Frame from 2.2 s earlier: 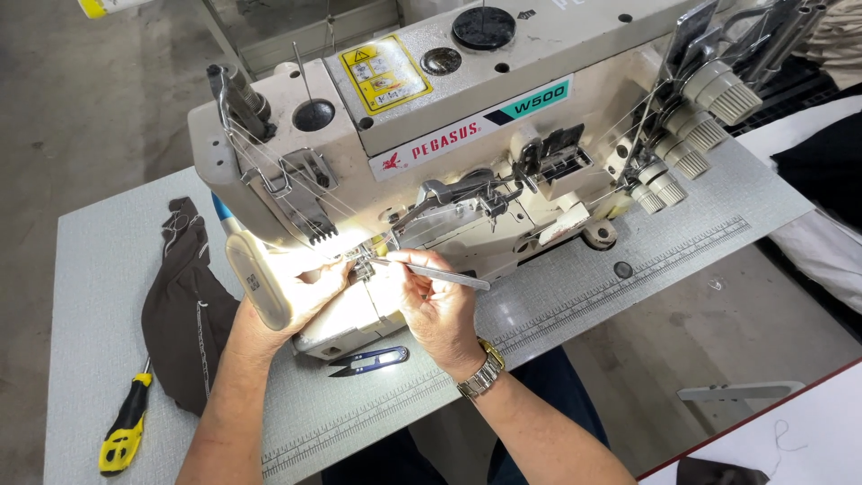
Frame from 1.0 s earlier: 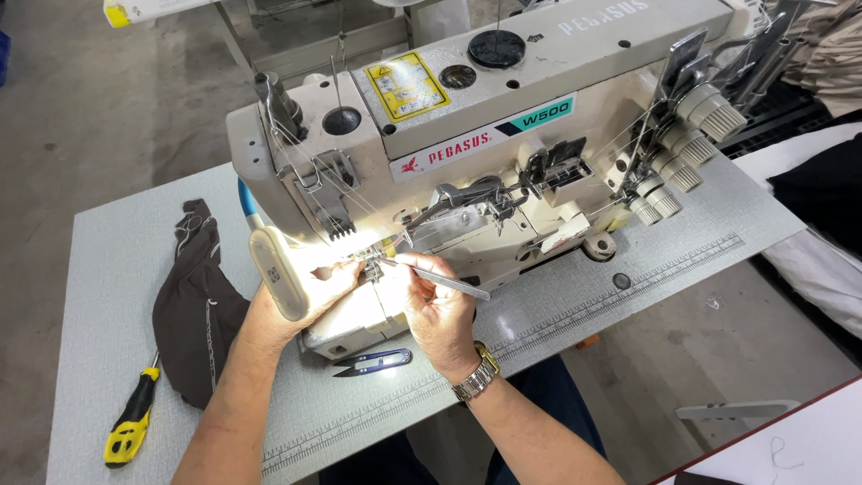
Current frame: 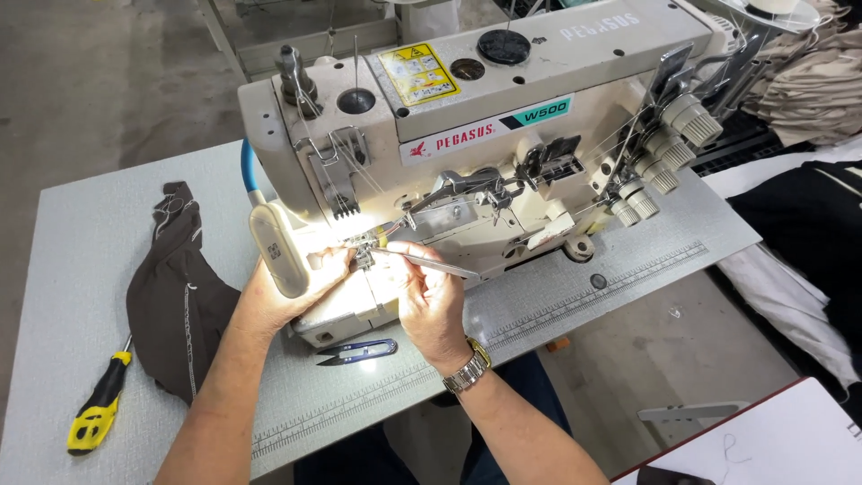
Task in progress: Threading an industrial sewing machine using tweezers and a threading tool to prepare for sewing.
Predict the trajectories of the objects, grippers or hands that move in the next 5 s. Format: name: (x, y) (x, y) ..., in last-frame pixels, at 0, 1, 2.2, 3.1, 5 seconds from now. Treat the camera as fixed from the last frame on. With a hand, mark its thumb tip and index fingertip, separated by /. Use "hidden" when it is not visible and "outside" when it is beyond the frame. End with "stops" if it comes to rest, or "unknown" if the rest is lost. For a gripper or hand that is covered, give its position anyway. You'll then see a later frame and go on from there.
left hand: (362, 276)/(332, 239) (360, 274)/(331, 245) (356, 274)/(332, 251) (351, 271)/(330, 255) (352, 338)/(374, 350)

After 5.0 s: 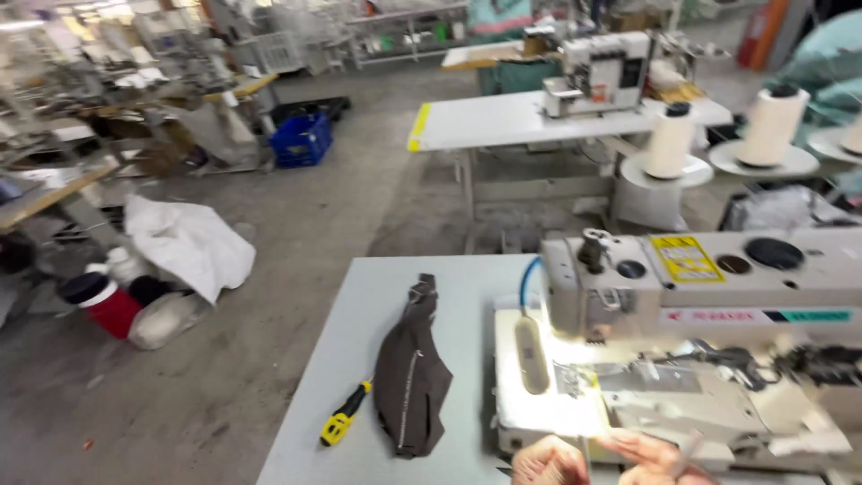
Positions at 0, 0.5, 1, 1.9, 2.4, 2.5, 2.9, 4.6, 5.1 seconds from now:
metal tweezers: hidden hidden hidden outside outside outside (669, 474) (588, 483) outside
blue thread snips: (505, 470) hidden hidden outside (635, 458) (641, 438) outside (572, 475) (578, 458)
white sewing thread: hidden hidden hidden (614, 465) (610, 425) (604, 402) (599, 398) (576, 329) (575, 354)

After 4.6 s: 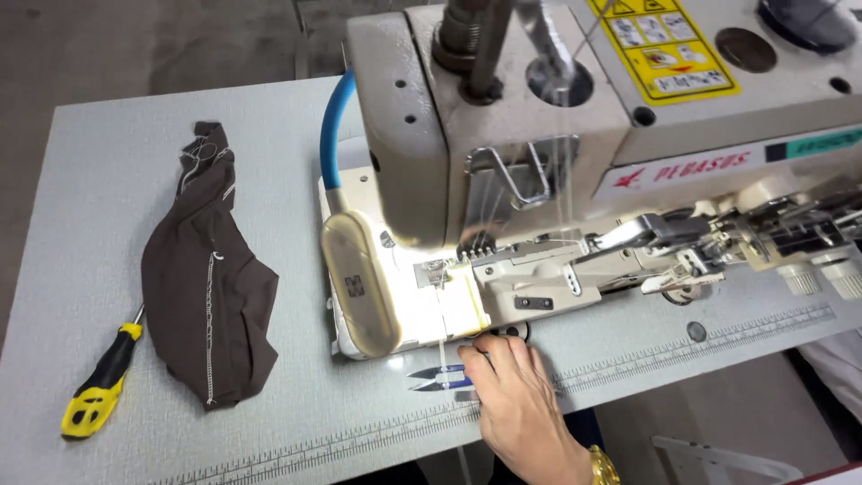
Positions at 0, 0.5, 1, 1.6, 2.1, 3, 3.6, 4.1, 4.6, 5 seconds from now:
metal tweezers: (467, 396) (496, 401) (583, 427) (574, 465) (557, 482) (541, 434) (544, 446) (533, 434) (546, 426) (531, 396)
white sewing thread: (446, 384) (445, 403) (444, 415) (438, 312) (433, 334) (435, 316) (434, 326) (429, 326) (472, 333) (480, 315)
right hand: (493, 380)/(466, 350) (515, 382)/(483, 358) (593, 392)/(551, 372) (518, 439)/(529, 415) (494, 438)/(520, 414) (489, 407)/(496, 371) (483, 418)/(495, 383) (476, 407)/(486, 375) (503, 388)/(507, 365) (490, 345)/(503, 339)

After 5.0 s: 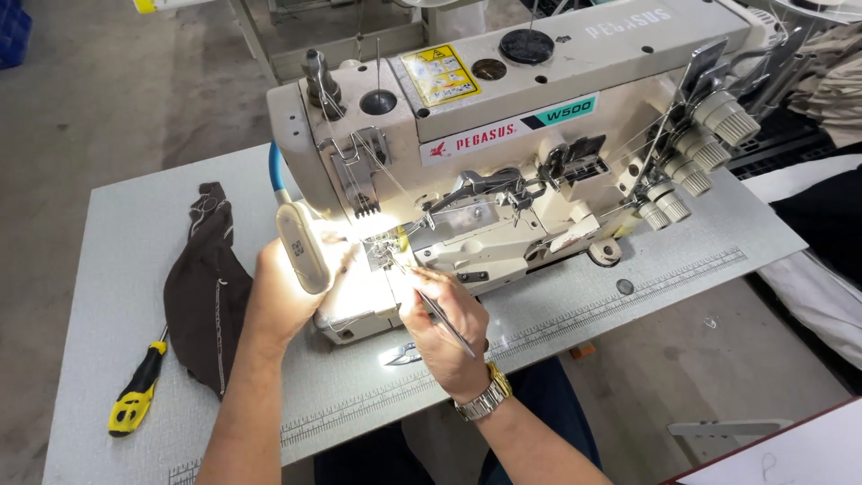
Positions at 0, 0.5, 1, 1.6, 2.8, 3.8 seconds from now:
metal tweezers: (442, 318) (445, 310) (443, 309) (440, 308) (445, 298) (452, 292)
left hand: (352, 257)/(342, 236) (380, 263)/(364, 243) (377, 263)/(368, 258) (374, 263)/(364, 261) stops
right hand: (410, 288)/(414, 279) (411, 280)/(415, 276) (411, 277)/(416, 274) (409, 277)/(413, 272) (414, 269)/(417, 267) (424, 272)/(424, 266)

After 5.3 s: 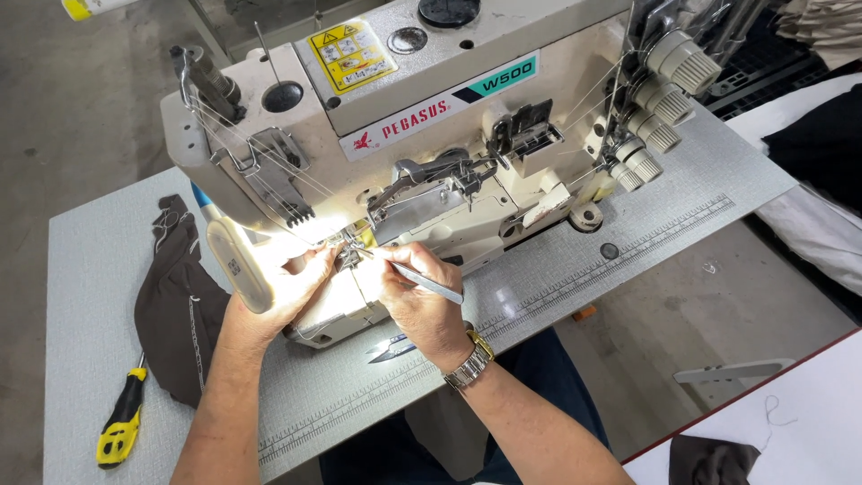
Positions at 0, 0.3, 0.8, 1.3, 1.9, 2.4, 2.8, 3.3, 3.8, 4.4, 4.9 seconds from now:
metal tweezers: (418, 279) (417, 277) (417, 279) (420, 279) (418, 276) (419, 270) (418, 250) (416, 250) (417, 254) (413, 254) (438, 271)
white sewing thread: (358, 248) (359, 248) (358, 248) (360, 248) (360, 247) (359, 245) (356, 244) (351, 247) (350, 246) (350, 245) (348, 286)
left hand: (340, 250)/(327, 257) (342, 248)/(329, 257) (333, 252)/(325, 253) (334, 249)/(326, 249) (337, 250)/(326, 248) (335, 248)/(324, 246) (332, 251)/(325, 250) (332, 255)/(323, 257) (336, 257)/(326, 259) (338, 261)/(326, 257) (306, 292)/(279, 273)
right hand: (380, 263)/(383, 259) (380, 262)/(381, 257) (381, 262)/(386, 258) (381, 259)/(386, 258) (383, 260)/(387, 257) (384, 257)/(385, 252) (378, 248)/(374, 242) (380, 244)/(372, 240) (382, 248)/(375, 240) (382, 248)/(373, 240) (397, 272)/(384, 264)

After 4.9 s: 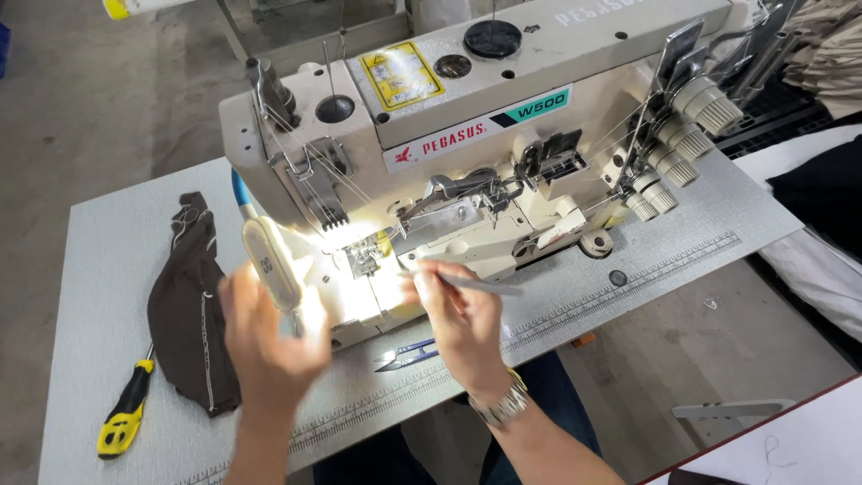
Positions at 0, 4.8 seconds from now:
left hand: (331, 292)/(307, 271) (412, 344)/(415, 337)
right hand: (422, 280)/(408, 271) (451, 332)/(458, 346)

